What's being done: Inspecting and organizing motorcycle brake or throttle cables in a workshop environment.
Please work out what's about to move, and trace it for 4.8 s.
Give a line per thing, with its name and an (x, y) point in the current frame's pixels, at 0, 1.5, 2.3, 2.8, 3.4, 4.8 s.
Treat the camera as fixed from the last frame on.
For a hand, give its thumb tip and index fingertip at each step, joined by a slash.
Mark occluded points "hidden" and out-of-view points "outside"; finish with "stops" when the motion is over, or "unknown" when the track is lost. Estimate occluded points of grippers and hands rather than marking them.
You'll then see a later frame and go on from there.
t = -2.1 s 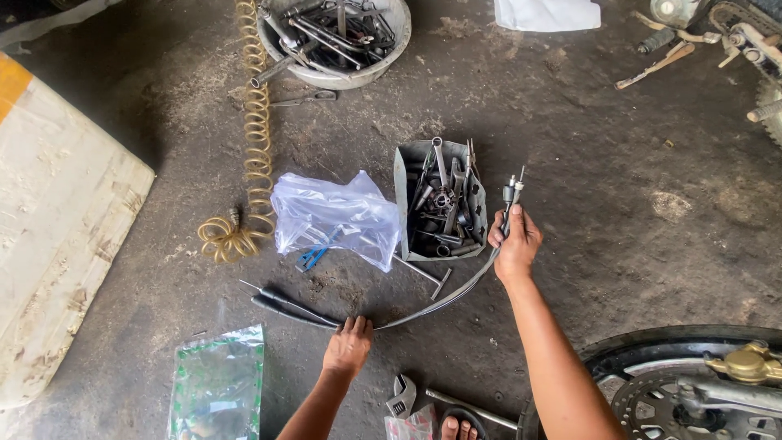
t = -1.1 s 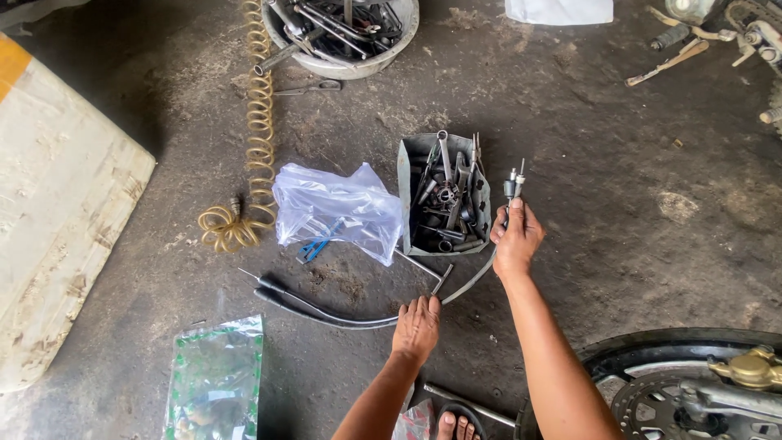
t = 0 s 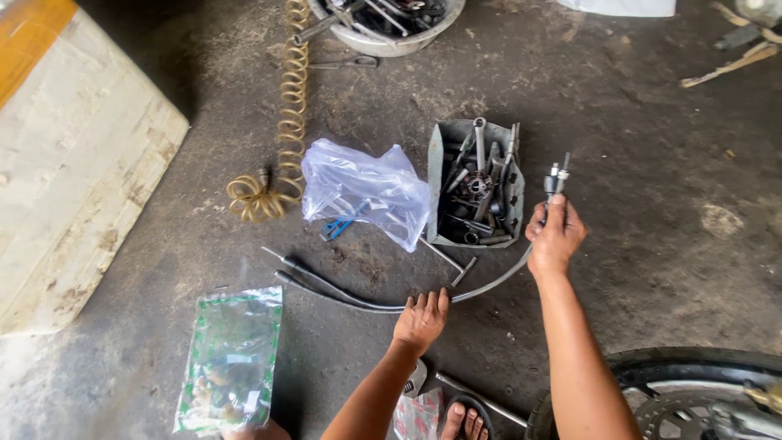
grey control cable: (442, 302) (454, 307) (474, 309) (499, 321) (502, 328) (485, 317)
black control cable: (435, 302) (445, 308) (469, 307) (493, 319) (496, 326) (479, 315)
left hand: (438, 310)/(441, 288) (331, 289)/(318, 291) (321, 266)/(318, 272) (345, 266)/(349, 265) (358, 269)/(359, 270) (322, 262)/(325, 263)
right hand: (556, 196)/(544, 201) (564, 205)/(552, 210) (607, 219)/(595, 211) (636, 248)/(620, 239) (631, 262)/(616, 252) (626, 243)/(607, 233)

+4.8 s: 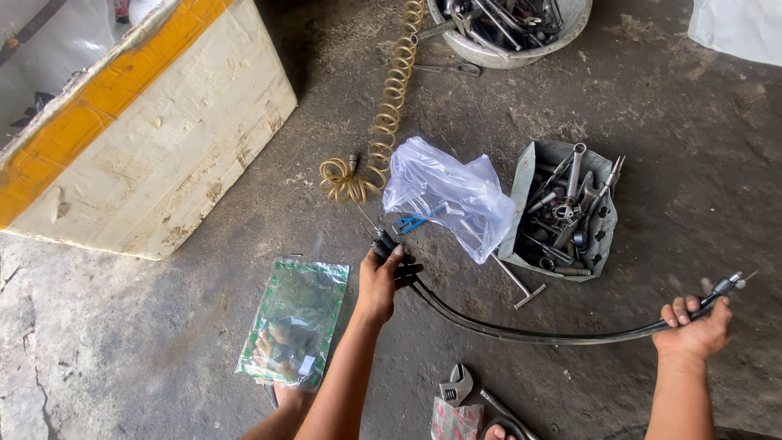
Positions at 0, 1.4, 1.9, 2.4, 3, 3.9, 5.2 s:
grey control cable: (550, 341) (545, 332) (546, 331) (546, 331) (546, 332) (547, 331) (536, 330)
black control cable: (544, 337) (539, 325) (540, 325) (540, 325) (540, 325) (541, 324) (530, 324)
left hand: (399, 249)/(400, 250) (387, 249)/(389, 252) stops

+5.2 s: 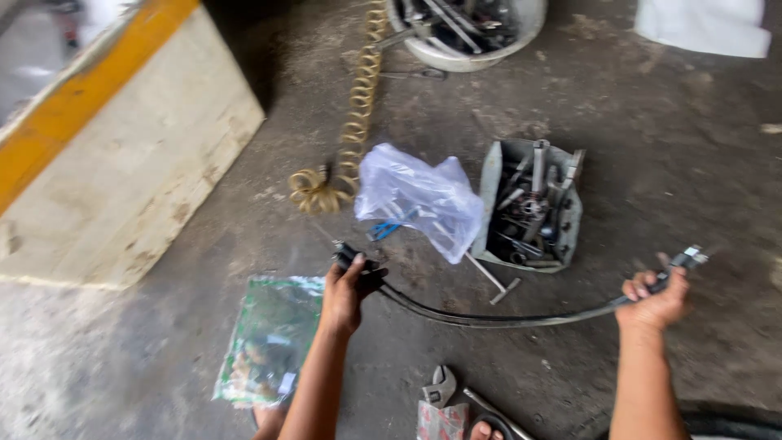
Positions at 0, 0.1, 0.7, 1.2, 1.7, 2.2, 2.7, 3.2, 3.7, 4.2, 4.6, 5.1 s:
grey control cable: (513, 324) (511, 323) (478, 319) (467, 317) (485, 312) (497, 312) (484, 307) (468, 309) (465, 306) (464, 305) (470, 304) (484, 301)
black control cable: (507, 319) (509, 318) (495, 317) (494, 325) (520, 332) (533, 342) (508, 332) (484, 326) (479, 320) (478, 317) (486, 316) (493, 312)
left hand: (358, 256)/(362, 259) (357, 256)/(362, 259) (356, 246)/(359, 248) (353, 240)/(357, 242) (382, 209)/(385, 210) (371, 214)/(371, 211) (328, 236)/(336, 237) (315, 266)/(322, 263) (312, 266)/(319, 263) (313, 266)/(321, 264) (314, 267)/(322, 265) (322, 267)/(330, 263)
right hand: (682, 268)/(661, 258) (682, 266)/(661, 256) (684, 269)/(667, 257) (686, 264)/(668, 253) (718, 278)/(699, 268) (738, 284)/(717, 272) (739, 281)/(711, 268) (686, 247)/(676, 239) (670, 243)/(667, 230) (672, 244)/(666, 229) (676, 243)/(668, 228) (691, 249)/(683, 237)

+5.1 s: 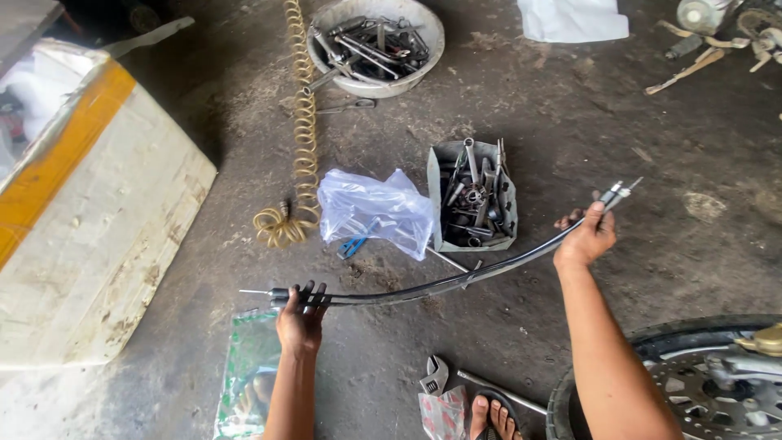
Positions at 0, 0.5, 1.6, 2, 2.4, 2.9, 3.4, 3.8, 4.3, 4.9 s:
grey control cable: (446, 287) (452, 301) (470, 307) (465, 305) (448, 324) (379, 342) (376, 357) (393, 272) (399, 363) (403, 369)
black control cable: (442, 282) (441, 278) (381, 281) stops
left hand: (291, 291)/(298, 287) (299, 298)/(304, 300) (279, 294)/(288, 285) (272, 296)/(277, 286) (297, 284)/(302, 276) (391, 230)/(383, 231) (383, 275)/(374, 255) (371, 274)/(383, 268) (380, 271)/(387, 260) (346, 249)/(355, 270)
right hand: (601, 201)/(594, 193) (592, 221)/(584, 222) (624, 254)/(610, 262) (616, 253)/(605, 258) (551, 215)/(537, 222) (399, 251)/(385, 252) (427, 233)/(420, 238) (411, 256)/(412, 247) (402, 280)/(402, 261) (408, 271)/(402, 271)

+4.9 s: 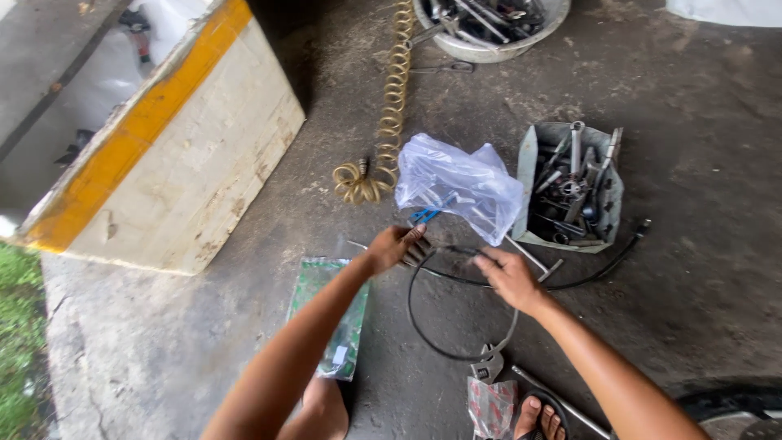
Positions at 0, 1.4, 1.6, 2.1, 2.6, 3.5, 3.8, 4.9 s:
grey control cable: (458, 358) (525, 395) (505, 398) (516, 355) (517, 331) (469, 372) (457, 369) (478, 342)
clear plastic bag with green border: (330, 318) (444, 305) (442, 298) (446, 299) (427, 288) (383, 245) (389, 233) (440, 256)
left hand: (421, 225)/(425, 248) (455, 265)/(450, 273) (449, 283)/(445, 277) (430, 291)/(432, 275) (433, 262)/(431, 259) (440, 265)/(432, 262) (453, 285)/(452, 267) (441, 278)/(432, 280)
right hand: (482, 260)/(474, 259) (472, 294)/(450, 277) (468, 299)/(453, 289) (486, 257)/(469, 245) (482, 259)/(461, 240) (466, 278)/(465, 259) (467, 271)/(457, 255) (503, 262)/(501, 265)

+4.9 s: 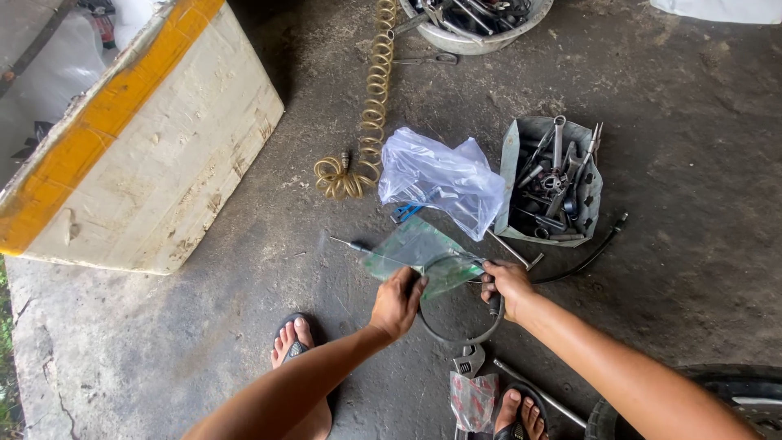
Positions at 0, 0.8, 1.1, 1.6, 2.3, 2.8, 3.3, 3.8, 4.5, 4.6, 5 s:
grey control cable: (462, 343) (431, 309) (441, 307) (458, 314) (454, 315) (464, 312) (465, 344) (467, 349) (469, 341) (463, 353) (473, 346)
clear plastic bag with green border: (422, 259) (411, 238) (437, 246) (446, 249) (440, 257) (430, 255) (403, 276) (396, 285) (392, 276) (398, 275) (420, 264)
left hand: (424, 280)/(415, 282) (409, 255)/(400, 255) (408, 243)/(401, 249) (426, 267)/(419, 266) (428, 274)/(428, 269) (436, 275)/(440, 263) (439, 301)/(436, 287) (431, 293)/(431, 278) (426, 289)/(430, 279) (432, 293)/(435, 279) (451, 300)/(445, 280)
right hand: (486, 262)/(484, 266) (470, 257)/(470, 256) (481, 253)/(477, 259) (496, 254)/(490, 246) (495, 256)/(494, 258) (494, 249)/(490, 249) (454, 264)/(448, 251) (446, 284)/(439, 273) (448, 301)/(448, 275) (448, 301)/(448, 272) (464, 271)/(469, 263)

